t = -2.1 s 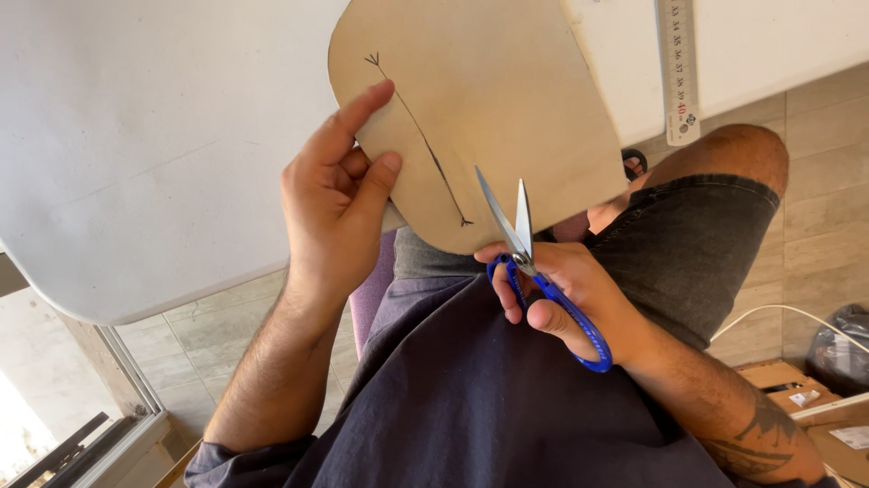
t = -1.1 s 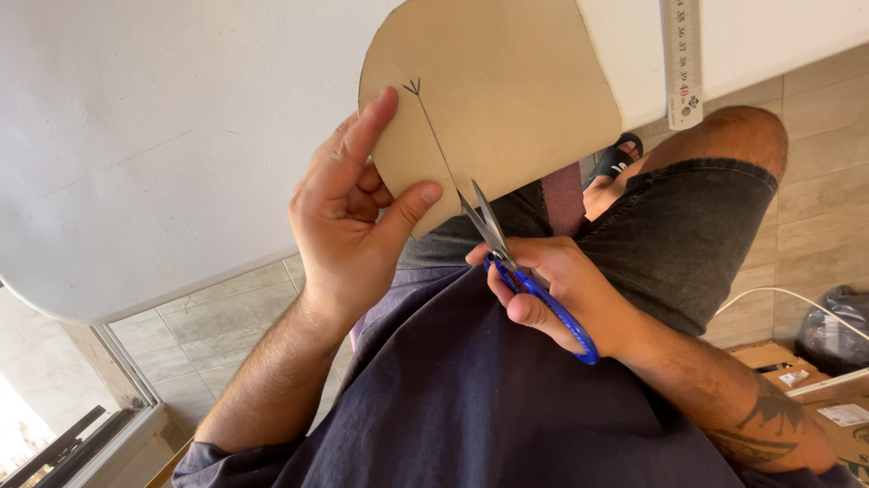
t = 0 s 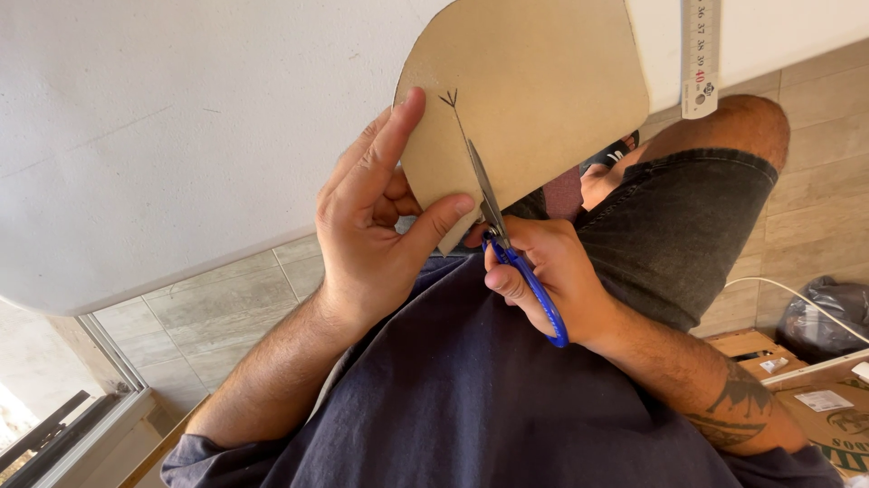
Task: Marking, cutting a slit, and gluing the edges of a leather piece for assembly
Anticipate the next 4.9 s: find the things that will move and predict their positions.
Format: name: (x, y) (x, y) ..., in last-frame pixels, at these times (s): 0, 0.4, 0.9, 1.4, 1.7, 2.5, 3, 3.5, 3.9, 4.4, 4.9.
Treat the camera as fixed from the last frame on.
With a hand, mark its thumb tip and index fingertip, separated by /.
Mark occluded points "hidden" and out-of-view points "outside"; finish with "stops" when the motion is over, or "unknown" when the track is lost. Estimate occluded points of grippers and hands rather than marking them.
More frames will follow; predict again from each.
left hand: (469, 194)/(413, 103) (470, 198)/(412, 105) (470, 196)/(414, 104) (471, 197)/(414, 105) (471, 198)/(413, 106) (478, 205)/(427, 114) (479, 206)/(430, 116) (478, 207)/(425, 115) (478, 207)/(427, 111) (480, 207)/(427, 114) (465, 164)/(405, 56)
right hand: (493, 277)/(487, 274) (489, 273)/(480, 268) (483, 267)/(473, 259) (488, 269)/(473, 264) (490, 269)/(481, 272) (484, 260)/(475, 264) (490, 257)/(473, 266) (486, 260)/(470, 266) (487, 258)/(471, 268) (483, 256)/(470, 272) (483, 252)/(470, 268)

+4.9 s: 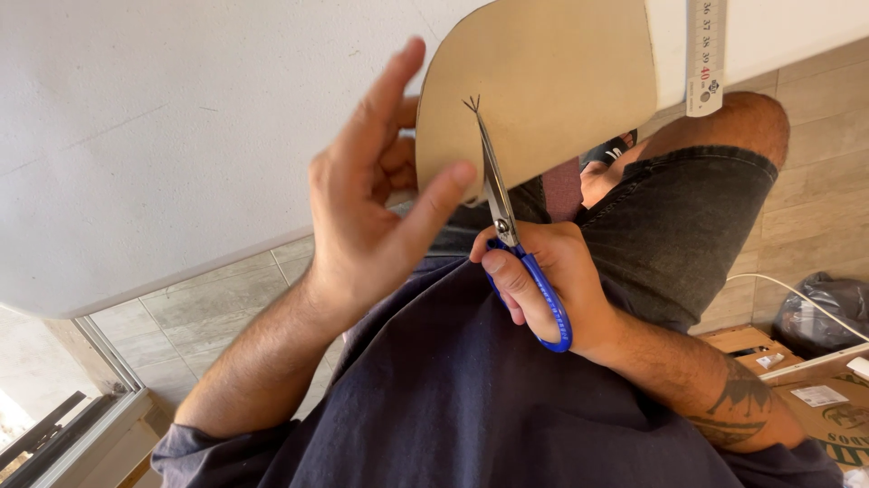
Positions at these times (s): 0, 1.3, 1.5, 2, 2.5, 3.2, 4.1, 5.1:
beige leather piece: (538, 88) (558, 74) (559, 76) (539, 75) (536, 99) (544, 117) stops
left hand: (468, 162)/(408, 51) (469, 91)/(460, 50) (466, 90)/(457, 49) (457, 100)/(436, 31) (454, 127)/(431, 38) (450, 124)/(429, 33) (451, 127)/(427, 45) (451, 124)/(428, 45)
right hand: (487, 252)/(472, 267) (488, 243)/(466, 263) (487, 244)/(468, 267) (506, 263)/(476, 266) (506, 266)/(489, 266) (505, 254)/(490, 252) (499, 249)/(494, 245) (507, 264)/(489, 259)

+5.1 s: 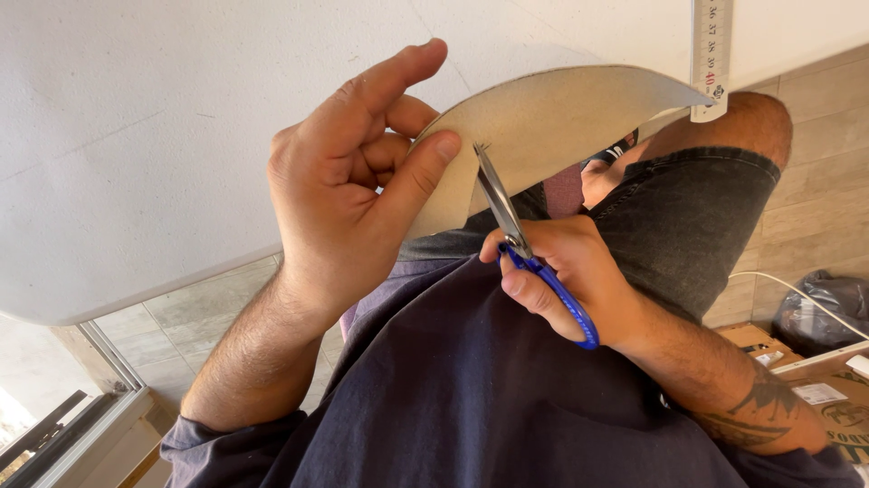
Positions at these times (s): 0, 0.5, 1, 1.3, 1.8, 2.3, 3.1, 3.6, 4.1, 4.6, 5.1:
beige leather piece: (543, 125) (546, 129) (545, 130) (546, 131) (458, 75) (428, 56) (460, 75) (457, 89) (452, 99) stops
blue-handled scissors: (519, 247) (515, 239) (515, 236) (516, 235) (539, 267) (521, 274) (475, 257) (479, 252) stops
left hand: (450, 134)/(427, 55) (459, 144)/(437, 68) (461, 144)/(442, 71) (463, 146)/(442, 71) outside (279, 130)/(165, 56) (361, 170)/(337, 122) (376, 191)/(358, 137) stops
right hand: (507, 275)/(489, 268) (497, 264)/(486, 253) (497, 257)/(488, 253) (497, 256)/(487, 255) (525, 294)/(511, 282) (504, 301)/(492, 288) (459, 290)/(465, 280) (460, 284)/(476, 282) (455, 282)/(472, 283) (456, 283)/(472, 282) (458, 276)/(475, 281)

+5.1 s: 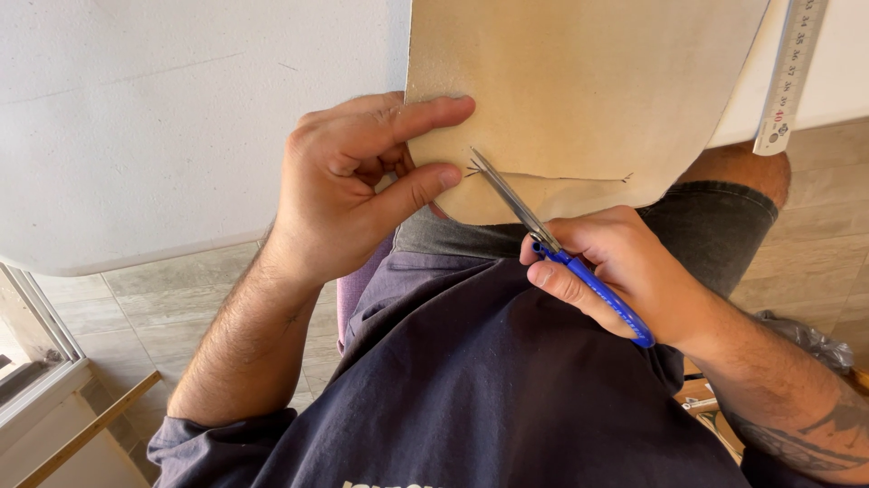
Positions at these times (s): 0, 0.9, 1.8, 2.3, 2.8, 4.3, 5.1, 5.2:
right hand: (527, 270)/(534, 277) (526, 272)/(534, 276) (524, 272)/(536, 276) (524, 274)/(536, 276) (525, 274)/(533, 273) (533, 268)/(554, 283) (531, 276)/(538, 272) (531, 274)/(540, 275)

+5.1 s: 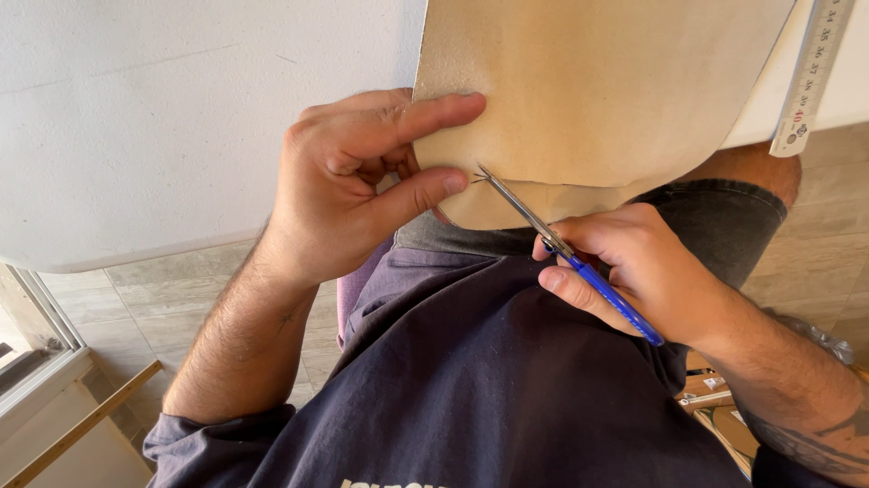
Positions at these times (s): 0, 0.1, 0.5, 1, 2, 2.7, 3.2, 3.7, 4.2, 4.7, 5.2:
beige leather piece: (591, 88) (592, 88) (590, 88) (592, 88) (588, 84) (549, 6) outside outside outside stops
blue-handled scissors: (557, 245) (557, 245) (558, 246) (561, 244) (612, 293) outside outside stops
green glue tube: hidden hidden hidden hidden hidden hidden outside outside (648, 56) (515, 327) (687, 250)
yellow glue cap: hidden hidden hidden hidden hidden hidden outside outside (599, 161) (484, 383) (614, 293)
left hand: (473, 177)/(476, 105) (473, 176)/(476, 105) (472, 175)/(476, 104) (472, 175)/(474, 102) (465, 155)/(467, 83) outside outside unknown
right hand: (539, 273)/(545, 268) (539, 271)/(547, 271) (539, 267)/(554, 275) (539, 265)/(561, 277) (567, 318)/(593, 255) outside outside unknown

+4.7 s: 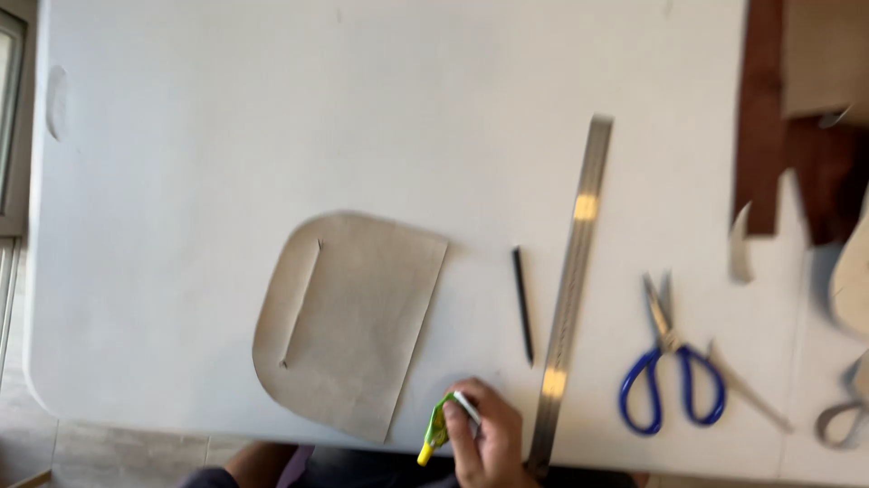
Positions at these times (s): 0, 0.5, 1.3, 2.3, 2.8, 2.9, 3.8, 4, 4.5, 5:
beige leather piece: (350, 323) (350, 323) (471, 285) (463, 269) (463, 269) (463, 269) (463, 269) (463, 269) (463, 269) (450, 302)
green glue tube: (443, 420) (525, 384) (637, 363) (553, 342) (561, 327) (553, 350) (536, 382) (550, 358) (571, 357) (625, 336)
yellow glue cap: (425, 454) (494, 407) (591, 384) (499, 338) (507, 322) (503, 337) (488, 361) (489, 343) (471, 324) (445, 262)
right hand: (451, 405)/(444, 404) (535, 377)/(535, 372) (623, 362)/(628, 350) (515, 339)/(515, 325) (527, 322)/(517, 325) (524, 331)/(526, 314) (504, 364)/(507, 354) (517, 349)/(521, 332) (545, 345)/(548, 334) (600, 322)/(589, 313)

